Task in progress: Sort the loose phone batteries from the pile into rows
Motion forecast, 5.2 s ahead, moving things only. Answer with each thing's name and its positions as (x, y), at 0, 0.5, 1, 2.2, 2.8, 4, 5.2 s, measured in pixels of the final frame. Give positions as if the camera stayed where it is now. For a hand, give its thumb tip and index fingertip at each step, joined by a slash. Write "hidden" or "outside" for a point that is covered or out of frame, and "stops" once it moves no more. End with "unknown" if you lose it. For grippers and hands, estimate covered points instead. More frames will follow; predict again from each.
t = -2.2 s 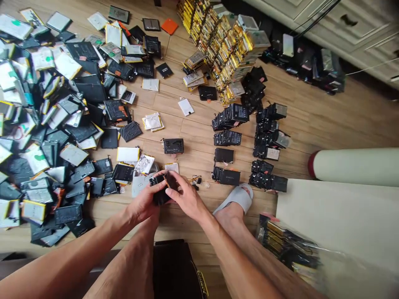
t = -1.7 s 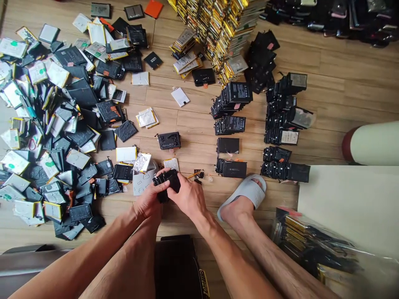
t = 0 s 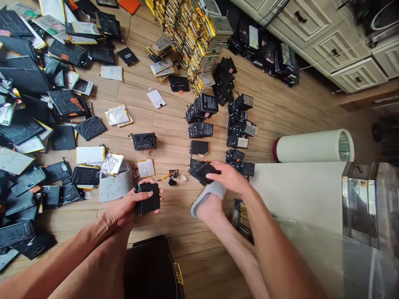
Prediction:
stack of black batteries: (148, 199) (149, 198) (144, 188) (140, 173) (126, 170) (146, 177) (204, 168)
flat black battery: (204, 172) (215, 166) (203, 169) (203, 169) (203, 169) (203, 169) hidden
left hand: (154, 194)/(155, 185) (138, 175)/(155, 183) (146, 184)/(143, 173) (139, 170)/(142, 160) (126, 164)/(132, 158) (146, 177)/(149, 168) unknown
right hand: (206, 175)/(203, 173) (213, 166)/(211, 164) (154, 184)/(147, 181) (140, 182)/(146, 169) (155, 149)/(151, 126) (151, 187)/(153, 175) (206, 175)/(200, 160)

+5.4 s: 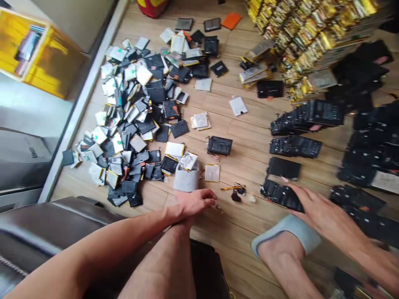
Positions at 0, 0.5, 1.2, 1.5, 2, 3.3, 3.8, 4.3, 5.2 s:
small bunch of black batteries: hidden (152, 156) (131, 160) (121, 174) (118, 186) (161, 160) (156, 163) (114, 152) (106, 159)
left hand: (215, 202)/(216, 202) (169, 166)/(163, 163) (133, 163)/(132, 153) (126, 175)/(127, 171) (124, 188)/(126, 184) (166, 168)/(163, 157) (158, 149)/(158, 155) (115, 142)/(119, 140) (113, 158)/(115, 154)
right hand: (287, 205)/(283, 181) (232, 191)/(221, 181) (170, 158)/(162, 155) (149, 172)/(148, 163) (161, 169)/(160, 166) (165, 166)/(165, 161) (156, 162)/(154, 155) (173, 150)/(176, 144) (148, 112)/(145, 109)

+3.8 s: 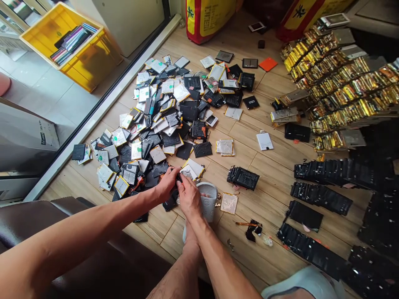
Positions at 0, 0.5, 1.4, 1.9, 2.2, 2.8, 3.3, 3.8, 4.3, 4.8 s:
small bunch of black batteries: (177, 181) (140, 162) (126, 165) (124, 207) (135, 204) (159, 198) (160, 196) (163, 186) (168, 183) (166, 181)
black battery with printed label: hidden hidden hidden hidden hidden hidden (184, 189) (187, 189) (181, 206) (190, 210)
left hand: (183, 168)/(180, 172) (146, 154)/(148, 150) (135, 167)/(136, 161) (140, 201)/(132, 202) unknown
right hand: (178, 180)/(176, 171) (196, 171)/(198, 164) (180, 127)/(177, 123) (194, 169)/(191, 164) (189, 187)/(180, 181) (186, 194)/(180, 182) (183, 189)/(182, 185) (189, 188)/(191, 183) (176, 200)/(180, 192) (185, 203)/(182, 195)

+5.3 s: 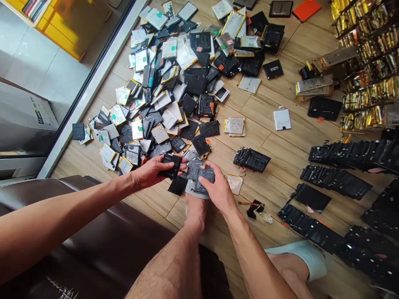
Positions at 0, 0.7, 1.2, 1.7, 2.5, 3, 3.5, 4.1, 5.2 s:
small bunch of black batteries: (170, 165) (209, 174) hidden hidden (188, 173) (166, 185) (152, 173) (166, 172) (167, 170)
black battery with printed label: (205, 178) (239, 199) outside hidden hidden hidden hidden hidden hidden
square black battery: hidden hidden hidden hidden (210, 171) (178, 183) hidden hidden hidden
black battery with orange tape: hidden hidden hidden hidden hidden hidden (198, 173) (190, 166) (184, 171)
left hand: (177, 164)/(182, 157) (224, 199)/(216, 203) unknown
right hand: (200, 177)/(204, 162) (253, 199)/(244, 195) outside outside (209, 175)/(207, 176) (167, 192)/(169, 197) (200, 179)/(192, 165) (200, 167)/(198, 164) (184, 173)/(183, 176)

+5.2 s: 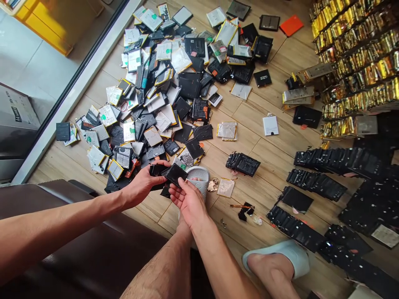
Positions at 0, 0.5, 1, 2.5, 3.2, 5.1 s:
small bunch of black batteries: (158, 174) (156, 173) (158, 176) (190, 189) (222, 202) (217, 218)
black battery with orange tape: (176, 175) (172, 177) (176, 175) (209, 186) (239, 208) hidden
left hand: (169, 178)/(168, 166) (168, 179)/(166, 168) (170, 176)/(166, 168) (204, 191)/(197, 176) (238, 213)/(231, 201) (236, 223)/(226, 219)
right hand: (176, 177)/(175, 181) (170, 179)/(168, 188) (177, 179)/(180, 187) (211, 212)/(206, 175) (230, 223)/(231, 199) unknown

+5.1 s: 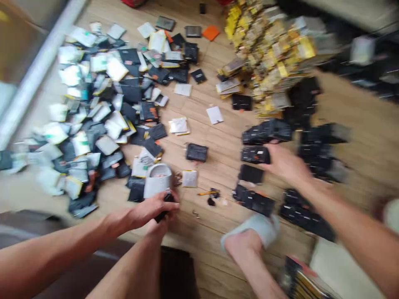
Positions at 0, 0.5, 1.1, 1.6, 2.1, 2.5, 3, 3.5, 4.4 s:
small bunch of black batteries: (165, 207) (107, 193) (117, 183) (113, 183) (127, 184) (92, 198) (103, 196) (105, 197) (105, 193)
thin black battery: (137, 192) (137, 192) (132, 186) (137, 169) (133, 182) hidden hidden hidden hidden
grey printed battery: hidden hidden hidden hidden hidden (127, 188) (133, 181) (129, 179) (126, 184)
left hand: (180, 206)/(177, 206) (123, 197)/(117, 195) (127, 183)/(121, 183) (123, 171)/(122, 169) (132, 195)/(135, 171) (110, 186)/(108, 190) (115, 195)/(119, 185) (116, 189)/(125, 184) (110, 176)/(120, 177)

